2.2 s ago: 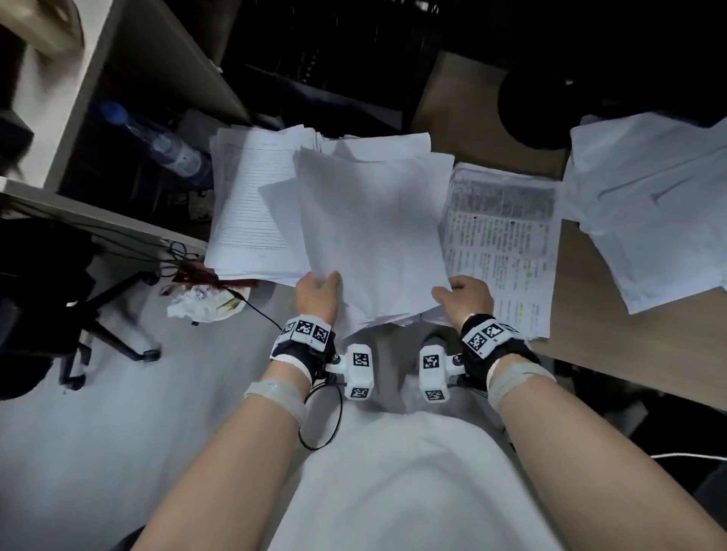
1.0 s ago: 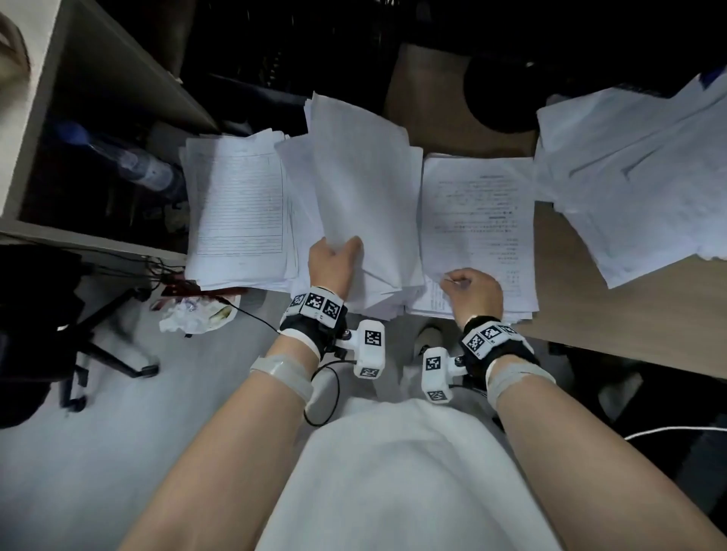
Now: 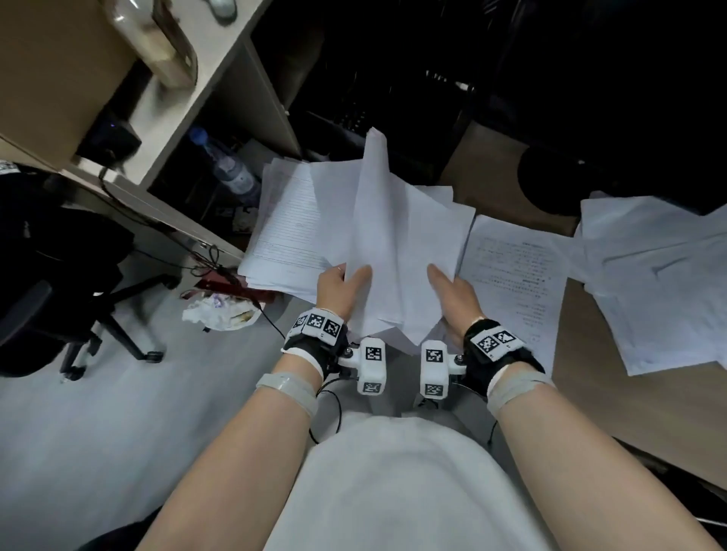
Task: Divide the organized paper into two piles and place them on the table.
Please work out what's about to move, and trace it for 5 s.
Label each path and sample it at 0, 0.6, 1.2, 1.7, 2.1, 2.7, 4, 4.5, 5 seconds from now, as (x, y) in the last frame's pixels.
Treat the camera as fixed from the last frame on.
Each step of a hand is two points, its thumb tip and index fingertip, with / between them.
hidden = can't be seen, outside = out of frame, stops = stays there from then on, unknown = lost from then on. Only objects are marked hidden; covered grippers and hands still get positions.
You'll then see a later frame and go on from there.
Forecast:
bunch of blank white sheets: (386, 239) (403, 233) (394, 222) (388, 223) (377, 225) (408, 224) (382, 194) (383, 186) (374, 166)
left hand: (368, 269)/(369, 277) (367, 259)/(359, 267) (357, 238)/(344, 253) (354, 244)/(338, 255) (350, 243)/(331, 252) (392, 266)/(371, 281) (397, 229)/(398, 235) (353, 211)/(348, 228) (366, 194)/(347, 223)
right hand: (429, 264)/(425, 271) (435, 259)/(449, 281) (410, 307)/(417, 313) (410, 296)/(415, 300) (403, 310)/(412, 306) (391, 268)/(408, 253) (407, 240)/(403, 243) (426, 230)/(424, 233) (365, 218)/(367, 229)

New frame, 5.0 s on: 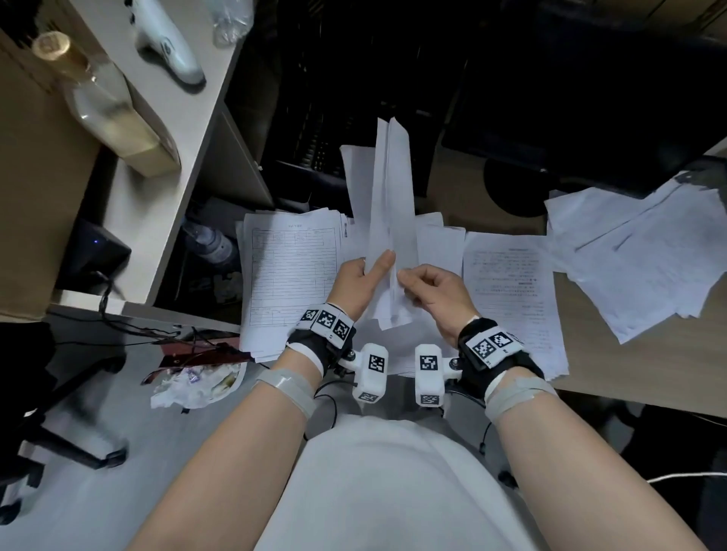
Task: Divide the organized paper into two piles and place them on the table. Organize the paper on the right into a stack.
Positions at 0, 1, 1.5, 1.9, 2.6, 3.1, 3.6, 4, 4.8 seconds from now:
bunch of blank white sheets: (386, 216) (402, 258) (395, 297) (405, 293) stops
bunch of printed papers: (638, 252) (638, 252) (638, 252) (638, 252) (638, 252) (638, 252) (647, 254) (653, 256) (650, 275)
left hand: (394, 248)/(377, 280) (368, 253)/(392, 294) (370, 321)/(370, 303) (398, 306)/(372, 280) (603, 280)/(594, 270) (616, 253)/(602, 243) (644, 268)/(596, 257) (621, 248)/(592, 218) (622, 278)/(601, 274)
right hand: (398, 273)/(401, 282) (439, 285)/(444, 293) (442, 332)/(435, 323) (455, 326)/(462, 312) (636, 315)/(631, 305) (676, 289)/(673, 292) (701, 297)/(712, 323) (706, 301)/(726, 327) (707, 313)/(711, 333)

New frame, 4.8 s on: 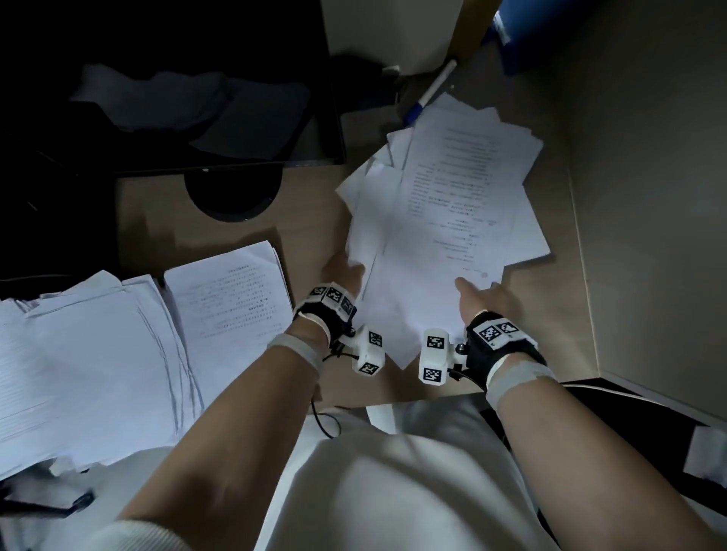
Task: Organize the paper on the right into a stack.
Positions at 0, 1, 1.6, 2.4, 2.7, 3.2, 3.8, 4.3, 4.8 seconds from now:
bunch of printed papers: (437, 227) (423, 234) (400, 253) (384, 249) (384, 247) (411, 242) (437, 238) (450, 253) (444, 252)
left hand: (359, 266)/(349, 261) (395, 247)/(389, 260) (344, 300)/(335, 288) (361, 317)/(356, 312) (357, 277)/(338, 280) (380, 245)/(359, 237) (415, 240)/(392, 226) (376, 277)/(368, 243) (368, 235)/(371, 254)
right hand: (461, 282)/(487, 294) (461, 255)/(493, 249) (448, 286)/(483, 275) (433, 269)/(420, 255) (412, 242)/(424, 209) (440, 239)/(464, 233) (472, 244)/(495, 244) (499, 267)/(514, 268) (489, 263)/(495, 266)

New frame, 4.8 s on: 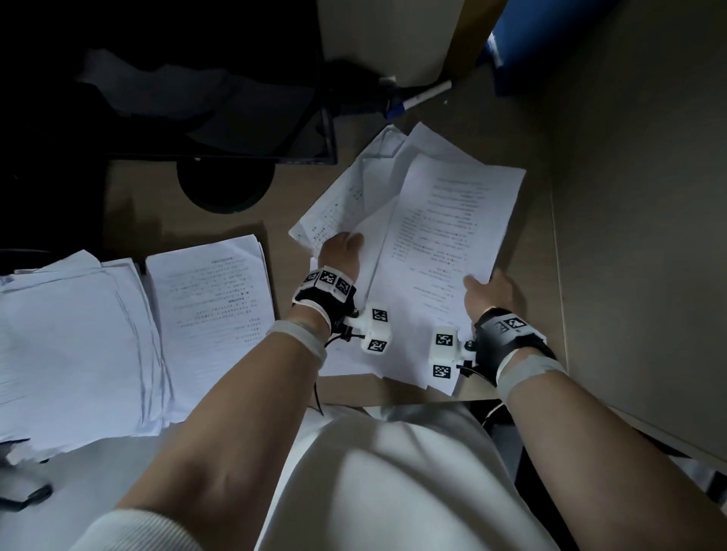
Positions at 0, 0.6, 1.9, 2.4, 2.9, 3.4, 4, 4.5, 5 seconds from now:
bunch of printed papers: (429, 261) (426, 250) (446, 256) (432, 223) (454, 195) (468, 152) (444, 62) (389, 169) (421, 219)
left hand: (354, 237)/(355, 255) (360, 253)/(360, 254) (386, 240)/(380, 254) (399, 223)/(368, 195) (415, 225)/(390, 207) (422, 197)/(410, 187) (365, 175)/(339, 132) (349, 170)/(332, 158) (365, 215)/(356, 203)
right hand: (471, 274)/(478, 278) (460, 248)/(478, 244) (484, 280)/(491, 273) (450, 236)/(463, 257) (479, 239)/(485, 239) (502, 220)/(512, 207) (476, 189)/(484, 169) (425, 186)/(438, 184) (450, 240)/(455, 253)

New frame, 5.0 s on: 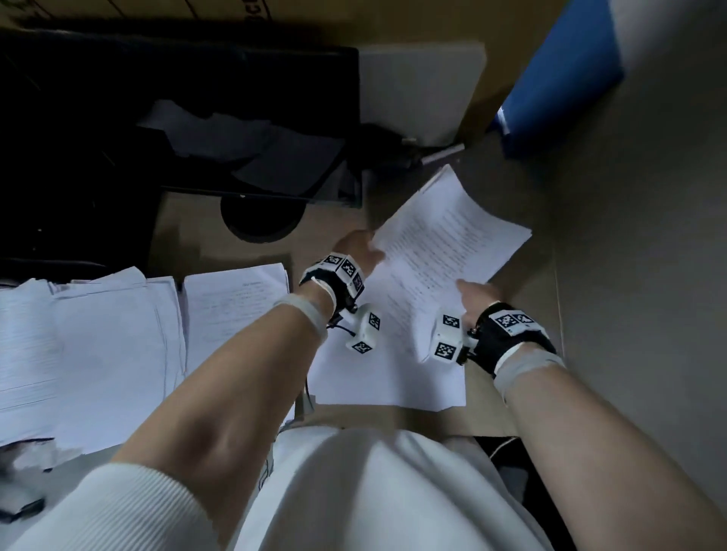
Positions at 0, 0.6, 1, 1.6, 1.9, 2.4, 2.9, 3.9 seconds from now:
bunch of printed papers: (432, 259) (428, 262) (379, 310) (367, 369) (374, 372) (379, 362) (371, 365) (362, 254)
left hand: (382, 253)/(374, 241) (385, 267)/(371, 228) (346, 314)/(334, 310) (339, 400)/(333, 405) (349, 391)/(343, 395) unknown
right hand: (458, 280)/(462, 292) (441, 271)/(452, 297) (423, 288)/(414, 283) (369, 342)/(390, 314) (382, 349)/(397, 309) (394, 346)/(401, 300) (389, 337)/(384, 334) (394, 284)/(410, 267)

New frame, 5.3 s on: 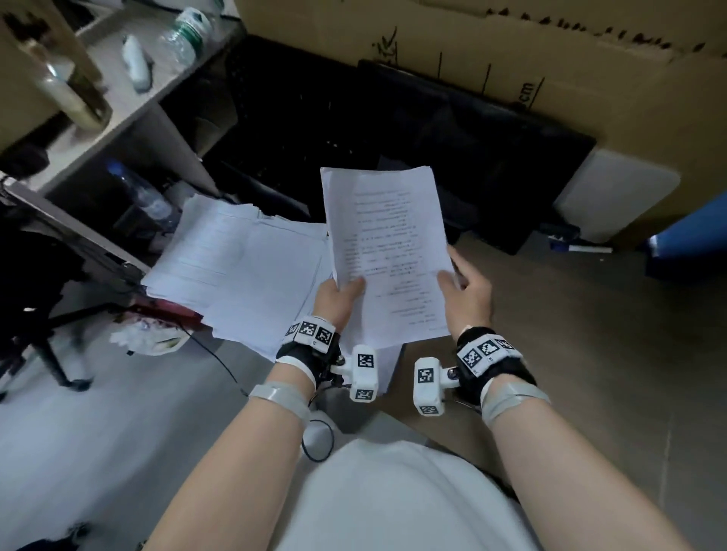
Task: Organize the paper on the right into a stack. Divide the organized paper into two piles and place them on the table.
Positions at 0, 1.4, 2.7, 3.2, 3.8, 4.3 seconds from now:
bunch of printed papers: (389, 256) (301, 238) (308, 232) (284, 246) (276, 215) (257, 225)
left hand: (363, 280)/(362, 284) (260, 246)/(269, 252) (278, 214)/(290, 216) (250, 256)/(249, 226) (276, 223)/(283, 250) (268, 253)/(272, 251)
right hand: (442, 273)/(444, 247) (351, 261)/(356, 266) (337, 241)/(348, 257) (311, 266)/(309, 257) (271, 252)/(300, 222) (263, 264)/(278, 233)

